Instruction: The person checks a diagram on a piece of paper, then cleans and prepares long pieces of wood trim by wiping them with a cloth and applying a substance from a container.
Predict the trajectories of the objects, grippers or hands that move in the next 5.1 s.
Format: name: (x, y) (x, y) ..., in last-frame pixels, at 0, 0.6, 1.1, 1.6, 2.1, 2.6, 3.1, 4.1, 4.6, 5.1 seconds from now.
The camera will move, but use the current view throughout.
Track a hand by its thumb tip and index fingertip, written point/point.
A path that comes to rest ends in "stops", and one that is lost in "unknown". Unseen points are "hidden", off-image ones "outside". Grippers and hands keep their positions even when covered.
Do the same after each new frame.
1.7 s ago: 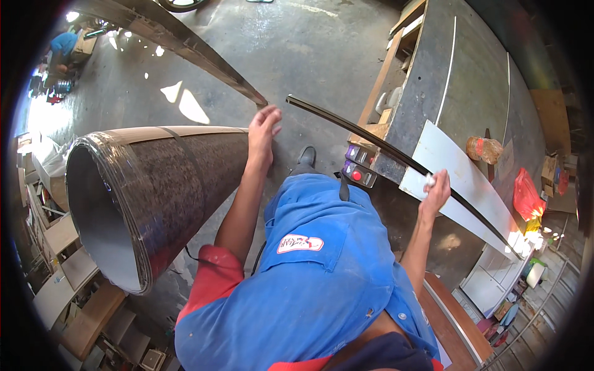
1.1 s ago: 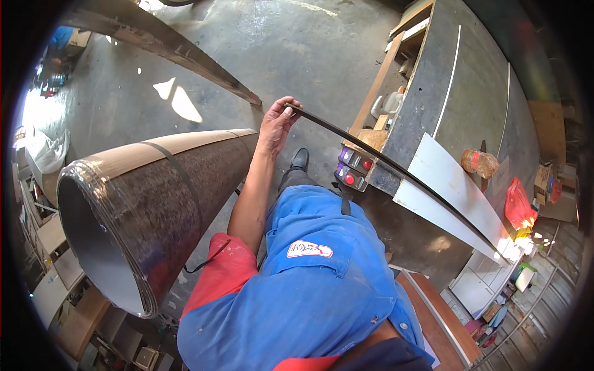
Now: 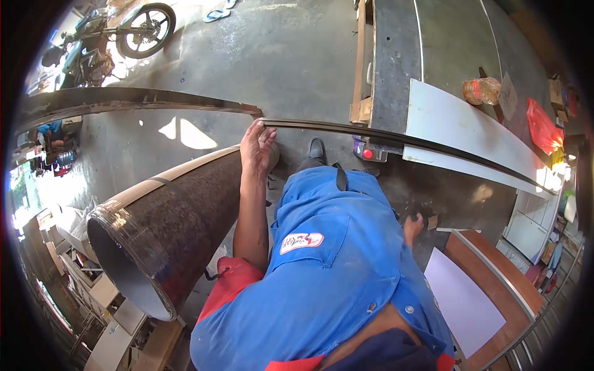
long dark brass-coloured trim strip: (413, 143) (407, 150) (405, 137) (402, 136) (404, 137) (402, 143) (403, 146) (454, 160) (435, 163) (465, 179)
long dark brass-coloured trim strip: (413, 139) (411, 137) (414, 125) (413, 123) (415, 130) (412, 130) (401, 131) (446, 129) stops
left hand: (259, 123)/(261, 118) (260, 128)/(261, 118) (269, 120)/(267, 117) (268, 118)/(266, 113) (258, 119)/(264, 112) (256, 120)/(261, 119) (261, 122)/(261, 124) (227, 115)/(233, 110) (306, 127)/(309, 108) (320, 165)/(318, 161)
right hand: (408, 217)/(418, 214) (389, 132)/(389, 128) (386, 121)/(387, 122) (387, 114)/(389, 114) (385, 135)/(382, 126) (383, 142)/(381, 133) (379, 145)/(378, 138) (458, 151)/(453, 152) (459, 162)/(453, 163) (475, 180)/(470, 174)

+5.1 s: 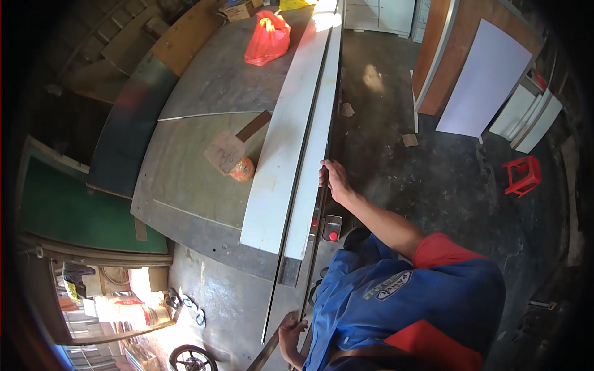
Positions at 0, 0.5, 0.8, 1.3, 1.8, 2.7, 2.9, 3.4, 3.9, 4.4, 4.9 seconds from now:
long dark brass-coloured trim strip: (326, 176) (352, 169) (384, 167) (509, 176) (576, 192) hidden hidden hidden hidden hidden hidden
left hand: (305, 322)/(305, 320) (325, 314)/(321, 312) (340, 300)/(337, 294) (372, 278)/(370, 275) (456, 253)/(454, 250) unknown
right hand: (327, 160)/(323, 166) (358, 171)/(350, 175) (401, 199)/(393, 191) (479, 241)/(477, 234) (546, 237)/(547, 235) (564, 243)/(564, 244) (568, 240)/(569, 239) (575, 218)/(575, 215) (573, 227)/(574, 225) (575, 225)/(575, 225) unknown

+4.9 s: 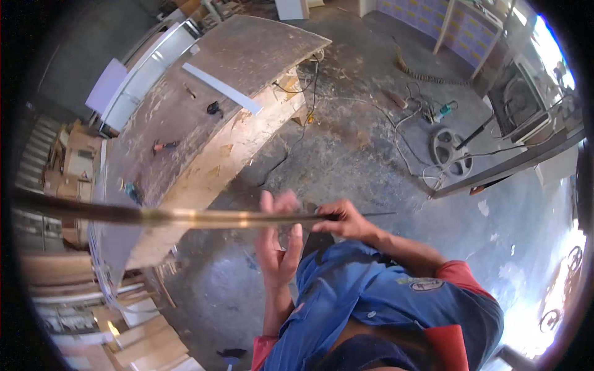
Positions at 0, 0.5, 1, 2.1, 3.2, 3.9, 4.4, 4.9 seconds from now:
long dark brass-coloured trim strip: (260, 220) (402, 45) outside outside outside outside outside outside
stack of white wood-edged panels: (291, 9) (291, 9) (291, 9) (291, 9) outside outside outside (253, 11)
left hand: (294, 222)/(274, 192) (216, 5)/outside outside outside outside outside outside outside
right hand: (313, 230)/(319, 227) (394, 68)/(397, 77) (393, 4)/(394, 8) outside outside outside outside outside

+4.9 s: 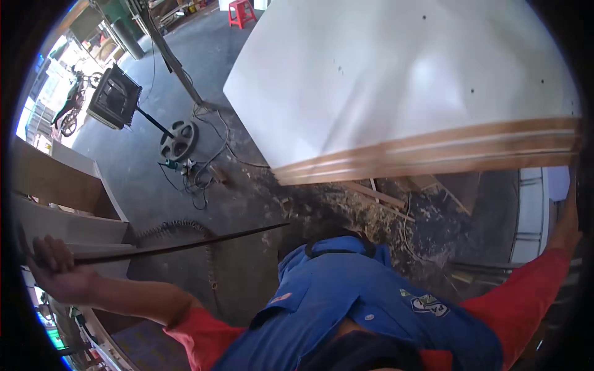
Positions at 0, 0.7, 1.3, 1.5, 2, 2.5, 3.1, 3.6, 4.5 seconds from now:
long dark brass-coloured trim strip: (102, 259) (126, 67) (287, 40) (317, 66) (325, 98) (295, 101) (302, 106) (302, 106) (311, 102)
stack of white wood-edged panels: (404, 93) (401, 120) (365, 116) stops

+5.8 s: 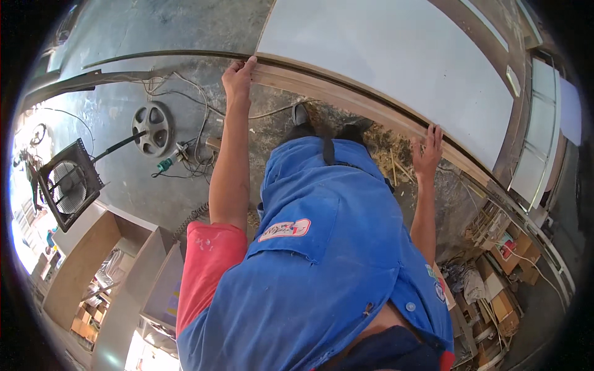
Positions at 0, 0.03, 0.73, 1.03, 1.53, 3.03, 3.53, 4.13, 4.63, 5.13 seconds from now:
long dark brass-coloured trim strip: (329, 81) (330, 81) (325, 73) (325, 78) (326, 78) (332, 77) (336, 76) (351, 96) stops
left hand: (253, 58)/(253, 64) (254, 58)/(253, 64) (239, 50)/(241, 54) (243, 57)/(248, 59) (275, 63)/(255, 68) (249, 54)/(252, 58) (245, 51)/(249, 52) (200, 60)/(204, 58) (192, 55)/(191, 62) (190, 57)/(192, 61)

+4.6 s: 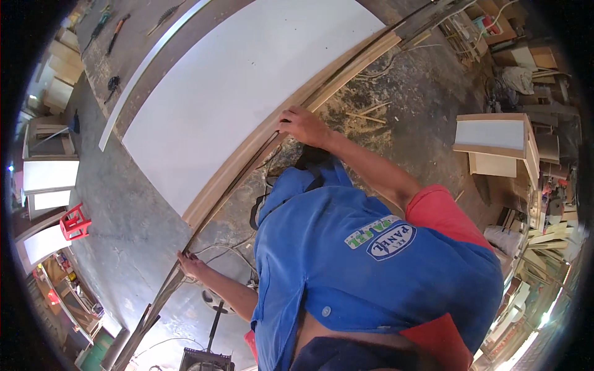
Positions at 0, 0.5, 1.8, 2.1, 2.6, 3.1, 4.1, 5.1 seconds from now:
long dark brass-coloured trim strip: (255, 158) (256, 157) (256, 116) (257, 126) (255, 129) (247, 140) (228, 165) (224, 168)
left hand: (175, 250)/(180, 253) (176, 252)/(180, 252) (173, 219)/(179, 219) (175, 226)/(180, 227) (177, 223)/(180, 220) (187, 213)/(188, 214) (191, 210)/(192, 211) (203, 191)/(201, 206)
right hand: (285, 132)/(280, 129) (285, 135)/(281, 133) (320, 70)/(322, 56) (311, 86)/(311, 72) (311, 91)/(310, 68) (319, 90)/(317, 67) (298, 119)/(277, 102) (301, 117)/(278, 101)

